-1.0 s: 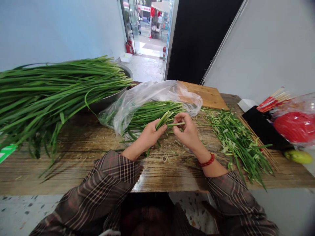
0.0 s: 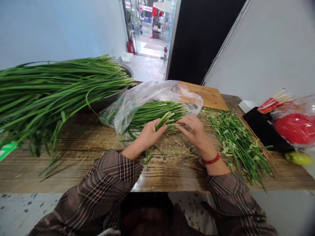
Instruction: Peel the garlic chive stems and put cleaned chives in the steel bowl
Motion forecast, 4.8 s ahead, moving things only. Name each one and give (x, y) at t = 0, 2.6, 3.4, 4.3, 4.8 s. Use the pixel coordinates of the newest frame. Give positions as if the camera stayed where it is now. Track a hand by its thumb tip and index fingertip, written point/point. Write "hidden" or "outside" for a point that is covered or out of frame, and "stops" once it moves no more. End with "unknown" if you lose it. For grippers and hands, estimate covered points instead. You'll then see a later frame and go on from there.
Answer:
small bunch of garlic chives: (160, 123) (150, 116) (161, 123) (164, 129) (156, 119)
left hand: (167, 126)/(167, 127) (158, 116)/(157, 121) (168, 125)/(166, 129) (170, 132)/(168, 135) (160, 122)/(159, 124)
right hand: (177, 127)/(177, 126) (191, 113)/(192, 112) (182, 118)/(182, 116) (186, 115)/(184, 120) (187, 118)/(182, 116)

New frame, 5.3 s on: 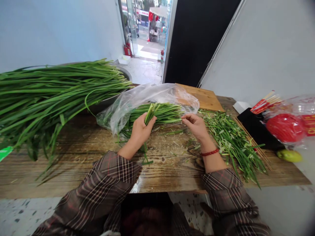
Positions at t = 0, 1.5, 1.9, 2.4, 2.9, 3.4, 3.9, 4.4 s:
small bunch of garlic chives: (148, 118) (159, 126) (160, 126) (159, 127) (159, 125) (153, 121) stops
left hand: (155, 117)/(155, 119) (166, 129)/(168, 128) (166, 129)/(167, 127) (165, 130)/(165, 129) (165, 128)/(165, 126) (162, 122)/(159, 120) (162, 121)/(160, 126) (161, 120)/(159, 126)
right hand: (182, 120)/(181, 119) (178, 124)/(177, 120) (171, 129)/(175, 108) (185, 123)/(182, 117) (188, 116)/(184, 114) (177, 136)/(179, 143) (184, 120)/(181, 118) (182, 121)/(180, 118)

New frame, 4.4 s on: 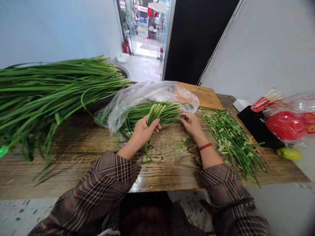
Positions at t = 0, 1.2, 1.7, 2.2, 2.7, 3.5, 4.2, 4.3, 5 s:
small bunch of garlic chives: (152, 119) (158, 125) (152, 119) (152, 120) (149, 119) (158, 124) (157, 123) (157, 123) (148, 118)
left hand: (160, 119)/(158, 125) (166, 128)/(167, 129) (160, 122)/(158, 120) (159, 122)/(157, 125) (159, 119)/(159, 119) (164, 128)/(165, 125) (162, 126)/(162, 126) (162, 126)/(163, 125) (155, 119)/(155, 121)
right hand: (182, 120)/(179, 117) (175, 123)/(175, 127) (180, 121)/(179, 118) (182, 119)/(180, 118) (182, 115)/(180, 116) (170, 123)/(172, 123) (189, 115)/(184, 114) (185, 116)/(180, 116) (175, 124)/(173, 127)

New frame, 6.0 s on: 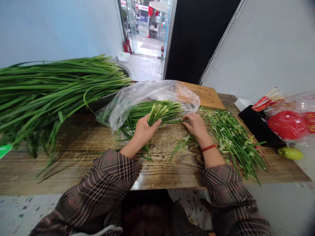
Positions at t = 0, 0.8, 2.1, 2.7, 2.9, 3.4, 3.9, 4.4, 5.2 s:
small bunch of garlic chives: (153, 118) (152, 117) (159, 122) (158, 121) (158, 121) (153, 117) (153, 118) (156, 120) (158, 121)
left hand: (161, 120)/(160, 117) (159, 119)/(158, 116) (165, 126)/(166, 121) (163, 124)/(165, 121) (165, 124)/(164, 121) (160, 118)/(159, 113) (161, 119)/(160, 115) (163, 122)/(164, 117) (164, 124)/(165, 120)
right hand: (184, 123)/(183, 120) (182, 119)/(182, 121) (171, 125)/(171, 112) (195, 109)/(192, 108) (197, 109)/(192, 113) (181, 118)/(177, 115) (179, 119)/(176, 116) (174, 122)/(171, 123) (176, 120)/(174, 120)

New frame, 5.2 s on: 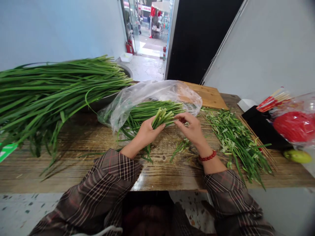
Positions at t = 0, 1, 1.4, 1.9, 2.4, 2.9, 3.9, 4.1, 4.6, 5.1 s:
small bunch of garlic chives: (158, 121) (123, 109) (118, 115) (147, 122) (152, 126) (154, 124) (231, 115) (249, 123) (259, 133) (252, 135)
left hand: (165, 125)/(166, 120) (136, 100)/(133, 107) (119, 92)/(123, 103) (156, 117)/(154, 116) (161, 129)/(163, 107) (164, 133)/(159, 105) (145, 107)/(146, 103) (147, 109)/(150, 107) (193, 140)/(193, 137) (171, 128)/(171, 139)
right hand: (177, 121)/(175, 120) (174, 123)/(171, 123) (170, 130)/(168, 129) (159, 127)/(157, 112) (155, 118)/(155, 112) (162, 117)/(161, 115) outside/(313, 95) outside outside outside

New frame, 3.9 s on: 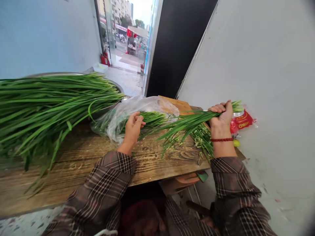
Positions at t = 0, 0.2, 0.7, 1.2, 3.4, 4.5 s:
small bunch of garlic chives: (197, 119) (207, 123) (216, 130) (216, 133) (208, 133) (168, 150)
left hand: (142, 116)/(141, 114) (144, 118)/(144, 116) (179, 132)/(178, 132) (164, 128)/(164, 137) (168, 144)/(166, 147) (178, 147)/(173, 147)
right hand: (231, 96)/(225, 108) (244, 95)/(238, 108) (249, 98)/(243, 110) (250, 102)/(240, 114) (243, 106)/(240, 115) (177, 127)/(170, 127)

